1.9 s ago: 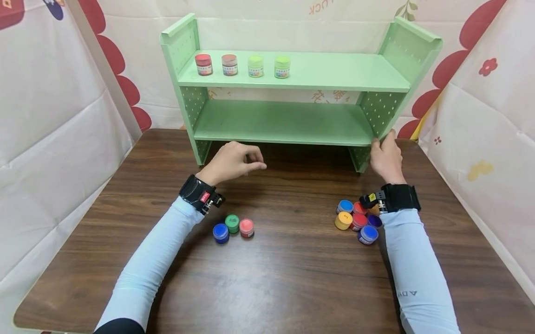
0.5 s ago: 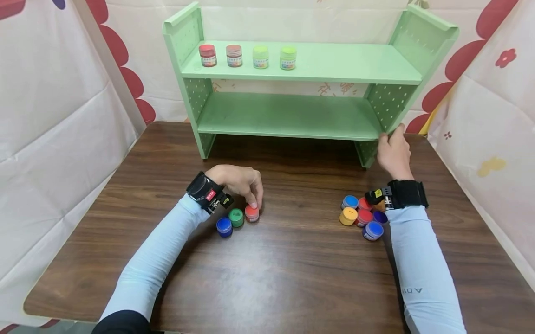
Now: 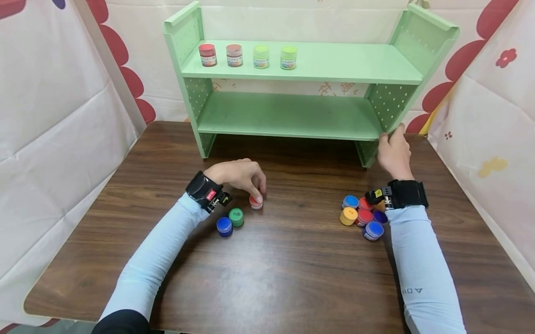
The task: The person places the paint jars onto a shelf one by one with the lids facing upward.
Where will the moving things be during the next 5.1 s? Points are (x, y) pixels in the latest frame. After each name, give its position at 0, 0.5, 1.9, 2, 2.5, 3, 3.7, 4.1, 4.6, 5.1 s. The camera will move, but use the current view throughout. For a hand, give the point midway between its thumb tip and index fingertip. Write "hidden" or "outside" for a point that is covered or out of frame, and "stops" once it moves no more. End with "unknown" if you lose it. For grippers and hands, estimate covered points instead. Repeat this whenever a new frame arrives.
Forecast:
coral pink paint jar: (257, 201) (261, 191) (265, 177) (265, 177) (266, 175) (274, 161) (298, 94) (308, 67) (312, 61) (315, 59)
left hand: (271, 198) (272, 190) (275, 176) (275, 175) (277, 175) (284, 160) (310, 94) (321, 67) (325, 61) (329, 60)

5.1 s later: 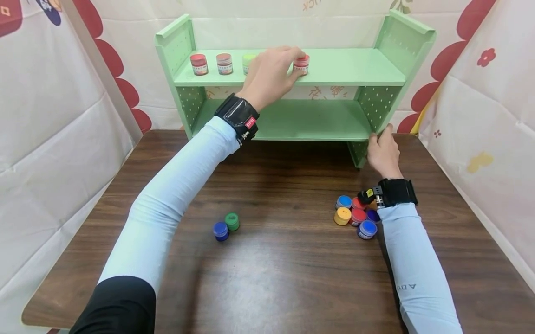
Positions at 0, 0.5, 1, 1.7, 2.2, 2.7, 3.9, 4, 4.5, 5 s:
dark green paint jar: (232, 222) (232, 222) (232, 222) (232, 222) (232, 222) (232, 222) (238, 214) (240, 210) (249, 189) (247, 186)
left hand: (315, 65) (314, 61) (304, 66) (272, 125) (266, 148) (248, 199) (247, 210) (250, 206) (260, 182) (257, 182)

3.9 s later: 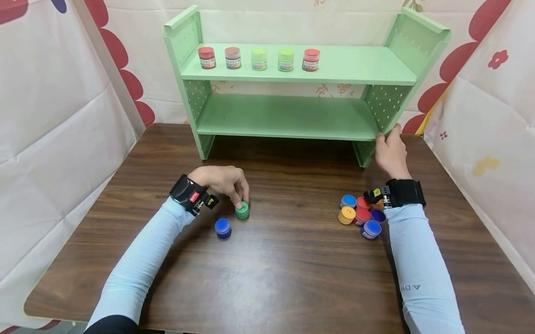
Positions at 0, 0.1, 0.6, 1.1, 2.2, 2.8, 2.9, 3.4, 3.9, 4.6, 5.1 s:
dark green paint jar: (242, 211) (244, 207) (254, 186) (251, 183) (256, 180) (256, 176) (256, 175) (257, 175) (261, 173) (311, 96) (335, 66)
left hand: (252, 208) (255, 203) (265, 180) (262, 180) (268, 181) (269, 172) (269, 172) (269, 173) (275, 172) (323, 96) (347, 67)

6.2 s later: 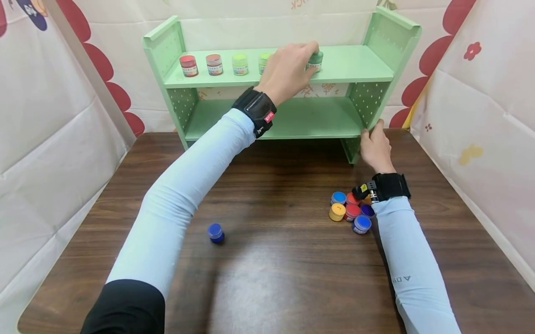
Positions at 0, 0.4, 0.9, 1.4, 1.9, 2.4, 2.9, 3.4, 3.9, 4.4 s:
royal blue paint jar: (216, 233) (216, 233) (216, 233) (216, 233) (216, 233) (216, 233) (215, 232) (215, 232) (235, 210) (255, 193)
left hand: (325, 62) (325, 62) (307, 97) (283, 147) (271, 160) (248, 198) (234, 222) (225, 228) (245, 208) (265, 184)

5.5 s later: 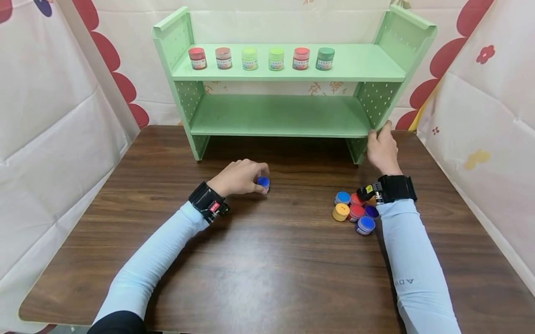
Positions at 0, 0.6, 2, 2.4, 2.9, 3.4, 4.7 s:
royal blue paint jar: (263, 185) (264, 181) (319, 107) (343, 69) (354, 63) (354, 61) (351, 59)
left hand: (276, 184) (276, 181) (333, 108) (358, 69) (367, 63) (364, 59) (301, 116)

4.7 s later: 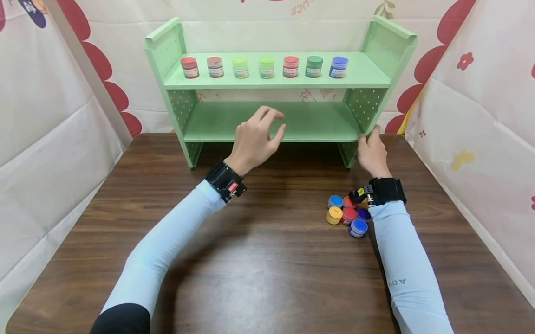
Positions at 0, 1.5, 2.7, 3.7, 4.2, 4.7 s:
sky blue paint jar: (335, 202) (335, 202) (335, 202) (335, 192) (333, 185) (333, 184)
left hand: (292, 121) (187, 113) (195, 122) stops
right hand: (374, 128) (374, 128) (342, 186) (342, 184) (339, 179) (338, 184)

